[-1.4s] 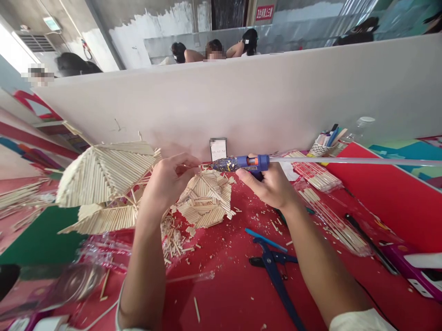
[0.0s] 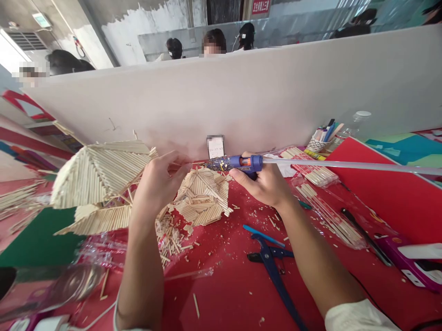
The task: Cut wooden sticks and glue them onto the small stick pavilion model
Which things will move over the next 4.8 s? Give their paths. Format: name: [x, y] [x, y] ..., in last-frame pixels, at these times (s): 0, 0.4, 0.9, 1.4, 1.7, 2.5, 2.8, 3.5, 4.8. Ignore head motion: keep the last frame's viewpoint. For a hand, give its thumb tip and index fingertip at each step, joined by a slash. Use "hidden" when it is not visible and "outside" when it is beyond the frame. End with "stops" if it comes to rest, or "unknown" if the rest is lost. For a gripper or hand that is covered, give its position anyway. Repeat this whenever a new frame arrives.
right hand: [229, 172]/[241, 175] [225, 177]/[238, 179] [223, 178]/[236, 181] [223, 178]/[237, 182] [226, 177]/[243, 180] [229, 171]/[238, 178] [230, 168]/[241, 180] [230, 167]/[236, 178] [230, 163]/[240, 180]

